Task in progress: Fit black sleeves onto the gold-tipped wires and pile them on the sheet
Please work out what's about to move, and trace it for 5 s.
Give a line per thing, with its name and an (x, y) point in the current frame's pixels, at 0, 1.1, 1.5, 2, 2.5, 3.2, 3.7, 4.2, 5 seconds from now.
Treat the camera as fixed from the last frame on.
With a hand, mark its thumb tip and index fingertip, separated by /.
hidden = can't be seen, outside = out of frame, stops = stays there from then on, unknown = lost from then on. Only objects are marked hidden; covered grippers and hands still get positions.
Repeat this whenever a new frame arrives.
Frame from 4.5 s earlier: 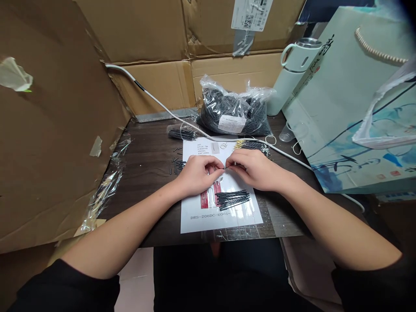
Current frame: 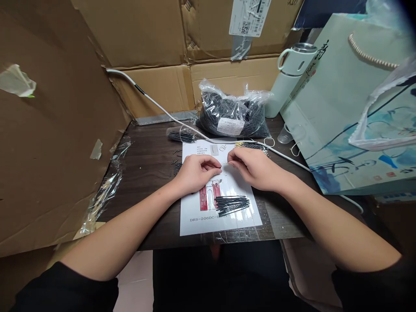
small black sleeve: (221, 167) (222, 169) (223, 170) (223, 170) (223, 168) (223, 167) (223, 166) (224, 166) (192, 161)
left hand: (222, 172)/(222, 169) (223, 173)/(221, 171) (224, 173)/(222, 172) (225, 173)/(223, 172) (224, 172)/(221, 170) (224, 170)/(224, 170) (225, 169)/(225, 171) (224, 170)/(223, 169) (188, 164)/(190, 164)

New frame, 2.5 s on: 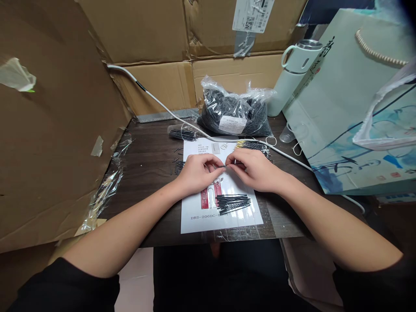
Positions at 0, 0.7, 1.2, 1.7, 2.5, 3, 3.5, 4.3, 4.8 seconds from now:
small black sleeve: (224, 166) (224, 165) (225, 165) (225, 164) (193, 159) hidden hidden hidden hidden
small black sleeve: hidden hidden hidden hidden hidden hidden (211, 166) (219, 162) (219, 163)
left hand: (225, 170)/(222, 169) (225, 168)/(225, 169) (226, 168)/(226, 170) (225, 168)/(224, 167) (189, 162)/(191, 162) (196, 170)/(198, 172) (211, 167)/(211, 168) (219, 165)/(220, 162) (219, 165)/(221, 163)

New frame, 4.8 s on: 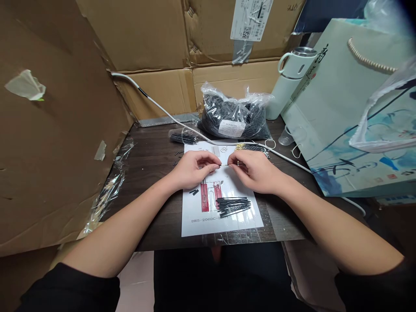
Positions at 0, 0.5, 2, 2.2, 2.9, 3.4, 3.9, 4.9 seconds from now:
gold-tipped black wire: (226, 166) (227, 167) (227, 165) (228, 165) (228, 164) (227, 165) (228, 164) (224, 184)
small black sleeve: (220, 166) (223, 167) (224, 166) (224, 166) (224, 165) (225, 165) (225, 165) (220, 184)
left hand: (219, 168)/(221, 166) (222, 170)/(225, 168) (224, 169)/(225, 167) (223, 169)/(225, 167) (223, 168)/(225, 167) (222, 168)/(224, 166) (223, 168)/(225, 167) (195, 191)/(193, 192)
right hand: (235, 167)/(232, 168) (232, 168)/(229, 169) (231, 165)/(229, 168) (232, 166)/(229, 168) (231, 165)/(230, 168) (231, 165)/(230, 168) (231, 165)/(230, 168) (229, 187)/(227, 190)

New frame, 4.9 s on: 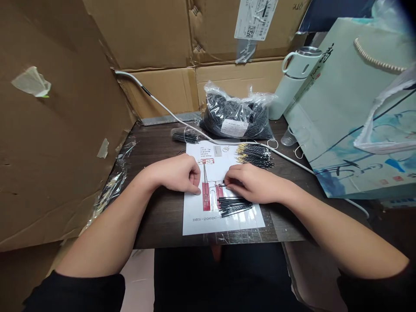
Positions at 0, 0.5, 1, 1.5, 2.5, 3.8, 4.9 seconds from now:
gold-tipped black wire: (226, 184) (228, 195) hidden hidden hidden hidden hidden
left hand: (197, 190)/(195, 191) (200, 186)/(201, 190) (208, 173)/(208, 175) (226, 171)/(225, 171) (225, 172)/(227, 172) stops
right hand: (231, 186)/(229, 189) (232, 196)/(231, 201) (248, 166)/(248, 169) (242, 163)/(239, 166) (240, 168)/(233, 171) (235, 170)/(232, 170) (234, 169)/(232, 169)

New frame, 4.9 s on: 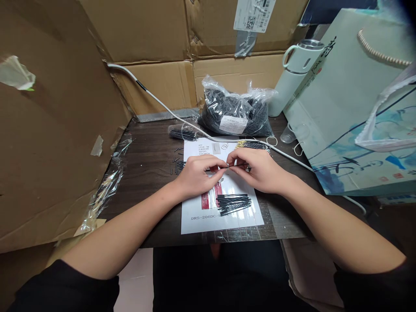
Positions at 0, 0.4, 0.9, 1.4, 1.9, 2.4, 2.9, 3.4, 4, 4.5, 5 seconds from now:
gold-tipped black wire: (234, 166) (234, 166) (234, 166) (234, 166) (234, 166) (233, 165) (227, 179) (227, 193) hidden hidden hidden
small black sleeve: (228, 166) (228, 166) (228, 167) (228, 167) (228, 167) (227, 167) (222, 180) hidden hidden hidden hidden
small black sleeve: hidden hidden hidden hidden hidden hidden (207, 170) (214, 172) (218, 168) (225, 165) (224, 160)
left hand: (225, 170)/(228, 169) (225, 170)/(228, 169) (224, 170)/(228, 169) (224, 169)/(228, 169) (224, 170)/(228, 169) (223, 170)/(227, 169) (203, 173)/(204, 173) (211, 172)/(209, 174) (216, 170)/(217, 171) (222, 169)/(227, 167) (225, 163)/(224, 162)
right hand: (233, 167)/(230, 167) (232, 167)/(230, 166) (233, 167)/(230, 165) (234, 167)/(231, 165) (235, 167)/(230, 166) (235, 167)/(230, 166) (234, 180)/(229, 182) (231, 197)/(230, 195) (255, 167)/(255, 170) (249, 164)/(251, 169) (237, 159)/(235, 162)

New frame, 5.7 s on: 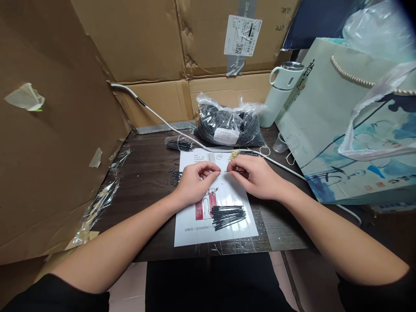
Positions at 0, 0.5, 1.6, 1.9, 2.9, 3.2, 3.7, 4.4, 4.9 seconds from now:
small black sleeve: hidden hidden hidden hidden hidden (208, 191) (221, 175) stops
left hand: (221, 173)/(220, 171) (222, 175)/(222, 173) (222, 177)/(224, 176) (221, 176)/(222, 175) (193, 194)/(193, 199) (201, 196)/(203, 200) (224, 181)/(222, 174) stops
right hand: (234, 173)/(232, 175) (234, 174)/(231, 176) (230, 177)/(229, 178) (230, 175)/(229, 176) (230, 181)/(230, 183) (230, 180)/(230, 182) (235, 177)/(233, 177) (233, 178)/(231, 179) (230, 179)/(229, 180)

